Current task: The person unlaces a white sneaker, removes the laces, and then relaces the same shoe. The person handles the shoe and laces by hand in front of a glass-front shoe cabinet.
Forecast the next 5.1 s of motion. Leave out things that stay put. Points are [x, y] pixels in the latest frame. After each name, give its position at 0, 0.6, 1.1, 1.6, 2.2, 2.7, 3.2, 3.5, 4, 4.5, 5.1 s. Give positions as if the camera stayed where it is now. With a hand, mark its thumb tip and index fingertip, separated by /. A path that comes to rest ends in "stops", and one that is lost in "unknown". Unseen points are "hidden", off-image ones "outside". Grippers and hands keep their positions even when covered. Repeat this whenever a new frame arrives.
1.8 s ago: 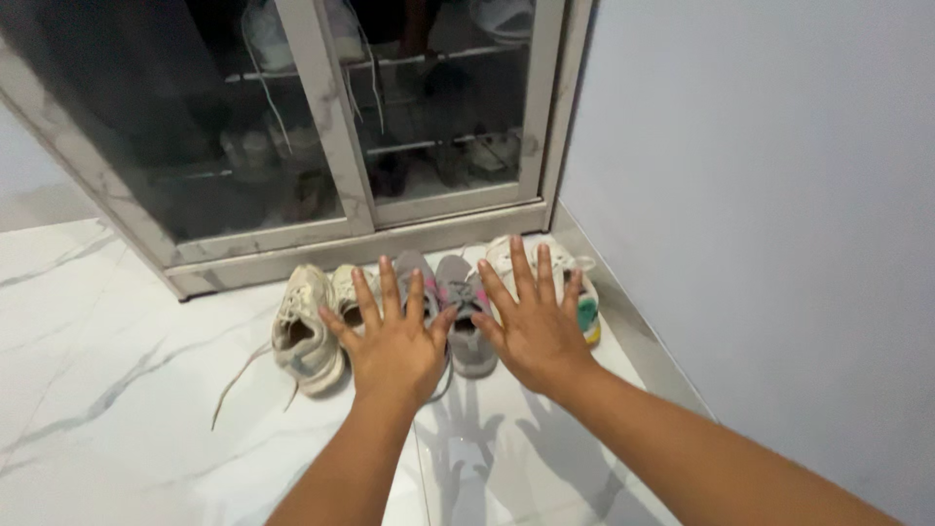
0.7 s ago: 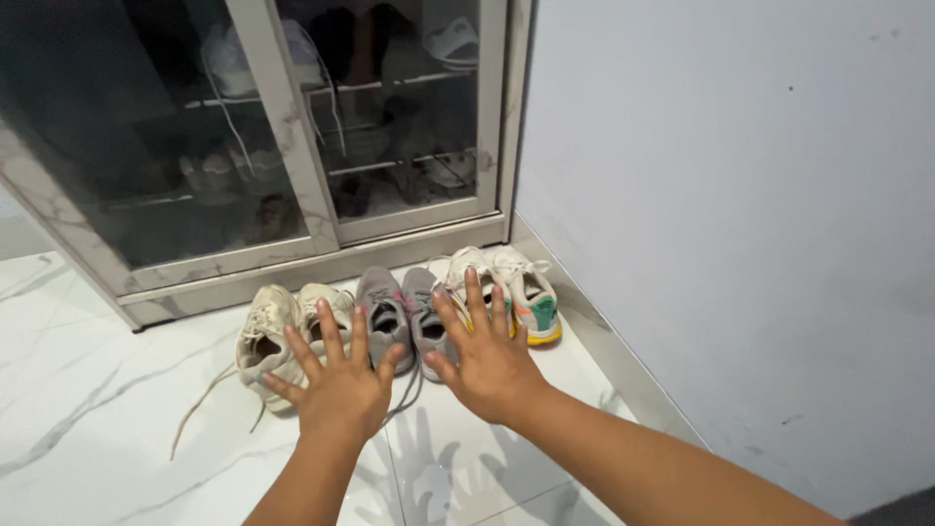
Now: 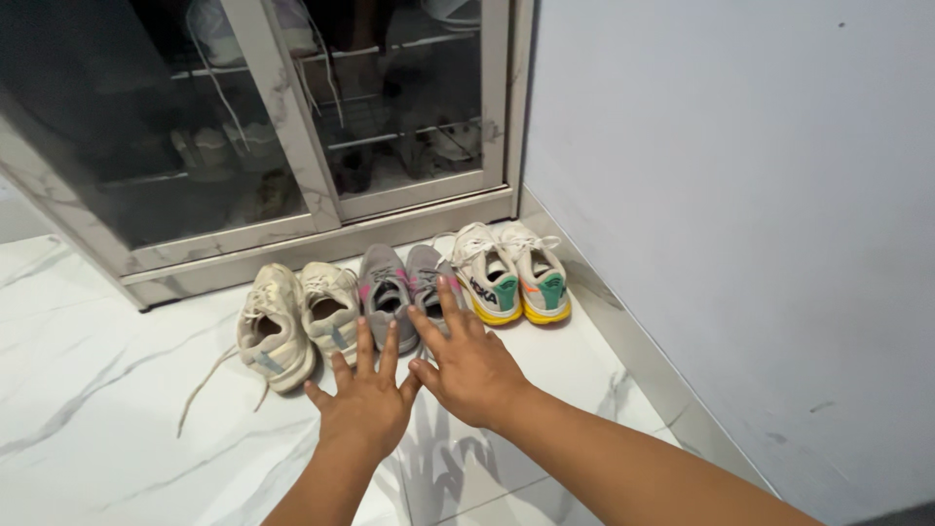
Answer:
cream white sneaker: [273, 327] [273, 327] [273, 327] [273, 327] [273, 327] [273, 327] [275, 321] [273, 319] [237, 356] [222, 373] [232, 349]
white shoelace: [263, 308] [263, 308] [263, 308] [263, 308] [263, 308] [263, 308] [287, 302] [282, 299] [239, 337] [234, 331] [266, 338]
left hand: [420, 372]/[393, 326] [336, 343]/[308, 295] [233, 320]/[231, 267] [198, 310]/[182, 280] [248, 329]/[244, 313] [265, 348]/[255, 317] [255, 315]/[255, 298] [254, 343]/[255, 313] [215, 340]/[219, 340] [193, 286]/[207, 287] [218, 389]/[218, 369]
right hand: [413, 369]/[413, 307] [349, 316]/[326, 267] [284, 312]/[268, 270] [269, 326]/[257, 293] [269, 322]/[255, 283] [270, 329]/[265, 309] [289, 322]/[288, 305] [272, 320]/[273, 298] [236, 336]/[230, 325] [217, 304]/[228, 310] [257, 285]/[267, 247]

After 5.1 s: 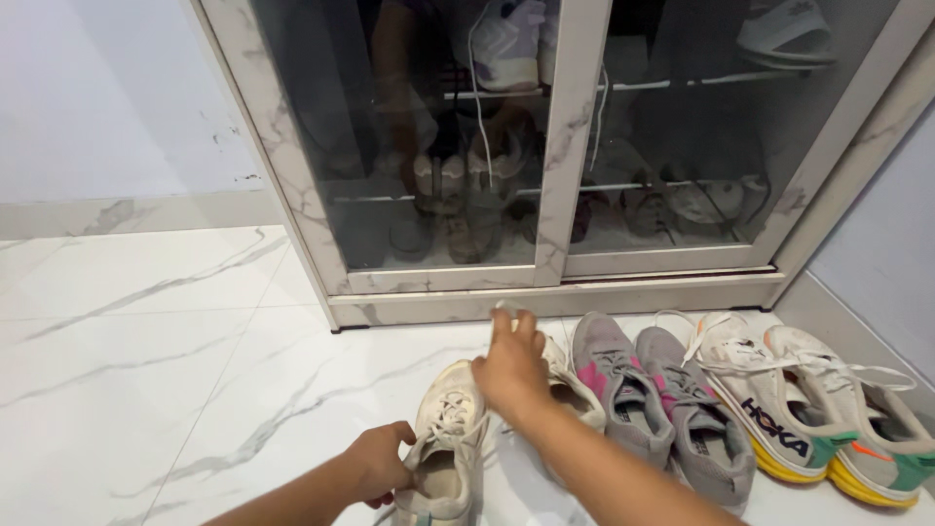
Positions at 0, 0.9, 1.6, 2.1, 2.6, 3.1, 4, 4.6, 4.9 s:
cream white sneaker: [446, 443] [445, 416] [444, 388] [441, 397] [429, 401] [429, 390] [416, 411] [437, 411] [409, 384]
white shoelace: [457, 413] [468, 393] [471, 362] [456, 358] [441, 368] [443, 362] [439, 402] [451, 419] [454, 383]
left hand: [417, 485]/[412, 449] [415, 405]/[421, 377] [419, 368]/[423, 349] [420, 360]/[419, 346] [407, 362]/[403, 353] [402, 357]/[398, 348] [399, 362]/[395, 352] [408, 363]/[407, 355] [378, 350]/[381, 338]
right hand: [481, 363]/[496, 316] [448, 371]/[448, 378] [467, 353]/[467, 344] [439, 355]/[444, 357] [418, 362]/[435, 366] [411, 350]/[440, 383] [400, 360]/[426, 359] [424, 374]/[431, 376] [416, 333]/[419, 342]

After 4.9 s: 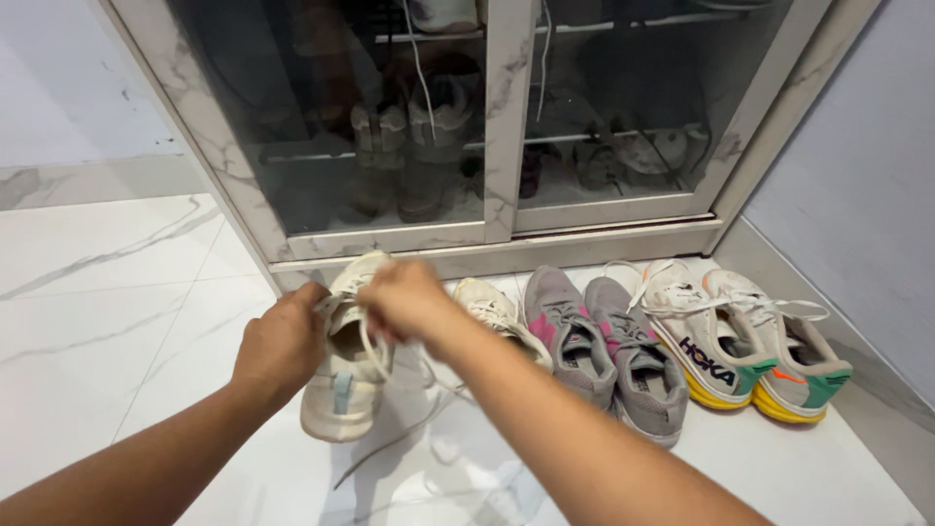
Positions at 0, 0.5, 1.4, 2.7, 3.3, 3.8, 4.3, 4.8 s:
cream white sneaker: [351, 345] [366, 409] [387, 452] [370, 400] [391, 414] [392, 423] [371, 424] [377, 423]
white shoelace: [368, 329] [368, 380] [395, 407] [360, 355] [396, 363] [389, 384] [385, 371] [371, 396]
left hand: [319, 315]/[323, 303] [361, 368]/[359, 364] [397, 430]/[397, 394] [366, 398]/[345, 353] [334, 402]/[350, 377] [343, 383]/[357, 370] [308, 394]/[324, 386] [321, 386]/[332, 376]
right hand: [357, 295]/[362, 304] [390, 388]/[414, 378] [402, 370]/[400, 379] [361, 359]/[356, 337] [431, 321]/[440, 323] [372, 369]/[367, 368] [465, 303]/[458, 292] [374, 391]/[366, 383]

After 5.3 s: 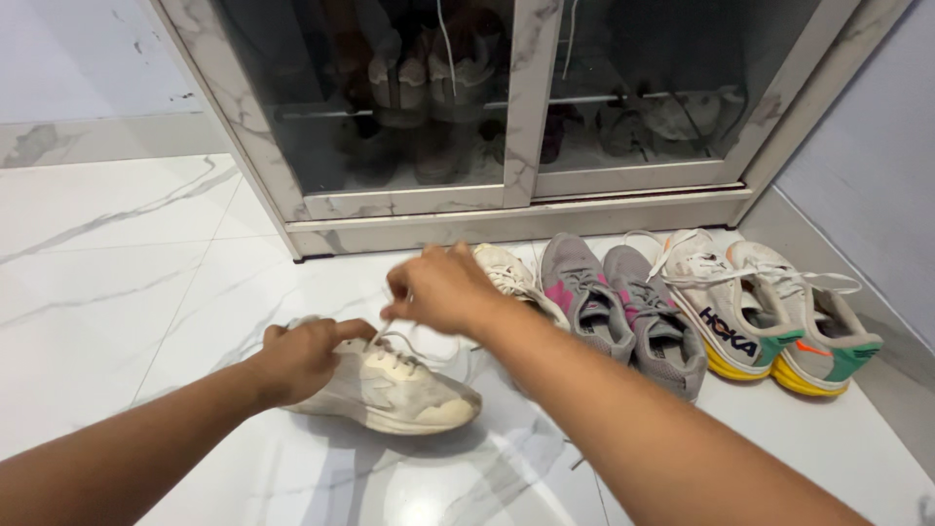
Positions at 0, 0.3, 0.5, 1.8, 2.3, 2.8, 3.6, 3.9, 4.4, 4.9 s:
cream white sneaker: [377, 383] [370, 366] [391, 341] [384, 293] [393, 328] [403, 341] [397, 380] [386, 357] [412, 331] [385, 357]
white shoelace: [392, 342] [400, 320] [382, 309] [379, 264] [396, 260] [392, 291] [416, 349] [408, 350] [379, 311] [369, 318]
left hand: [325, 360]/[370, 343] [311, 354]/[358, 354] [344, 348]/[379, 346] [358, 319]/[373, 299] [345, 334]/[371, 305] [356, 334]/[380, 314] [347, 381]/[383, 361] [345, 361]/[375, 347] [371, 324]/[354, 299] [367, 333]/[362, 331]
right hand: [387, 317]/[405, 306] [430, 308]/[433, 297] [395, 309]/[416, 312] [381, 209]/[363, 201] [399, 238]/[389, 206] [398, 312]/[406, 308] [398, 301]/[409, 280] [408, 331]/[414, 329] [394, 304]/[398, 304] [376, 305]/[378, 296]

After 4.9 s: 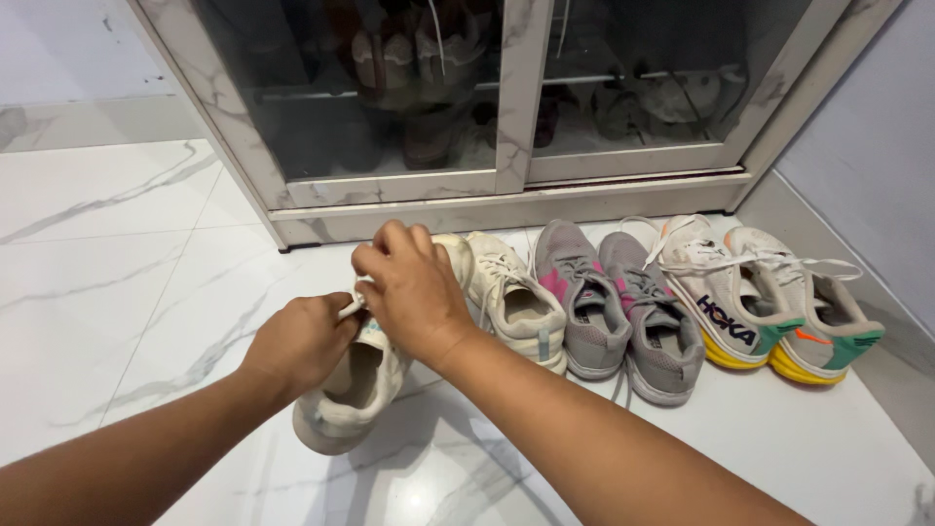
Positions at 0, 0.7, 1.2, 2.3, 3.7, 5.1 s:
cream white sneaker: [373, 343] [373, 331] [345, 328] [359, 308] [371, 304] [383, 301]
white shoelace: [355, 304] [352, 280] [324, 287] [348, 259] [367, 249] [374, 279]
left hand: [354, 319]/[349, 317] [351, 296]/[353, 302] [320, 283]/[313, 296] [335, 275]/[335, 275] [346, 268]/[346, 247] [381, 258]/[338, 220]
right hand: [361, 290]/[363, 281] [366, 300]/[366, 290] [308, 263]/[321, 284] [350, 276]/[362, 274] [392, 253]/[395, 242] [390, 266]/[385, 248]

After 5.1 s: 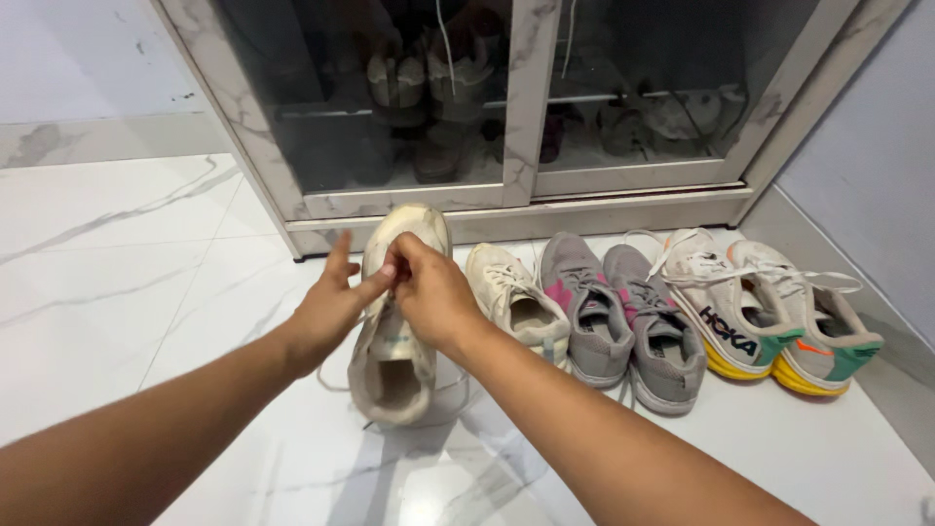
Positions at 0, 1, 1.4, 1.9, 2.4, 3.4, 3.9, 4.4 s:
cream white sneaker: [394, 314] [373, 295] [376, 308] [405, 298] [405, 279] [395, 310] [373, 299] [380, 316]
white shoelace: [386, 292] [376, 245] [381, 256] [403, 251] [408, 237] [393, 246] [368, 241] [371, 256]
left hand: [393, 273]/[351, 235] [337, 224]/[320, 222] [351, 238]/[320, 224] [412, 303]/[398, 255] [378, 296]/[392, 262] [382, 251]/[383, 232] [351, 245]/[345, 250] [352, 258]/[347, 260]
right hand: [402, 281]/[396, 263] [383, 261]/[379, 255] [391, 259]/[400, 257] [416, 236]/[429, 237] [416, 232]/[430, 235] [408, 262]/[407, 249] [394, 234]/[402, 231] [376, 258]/[397, 256]

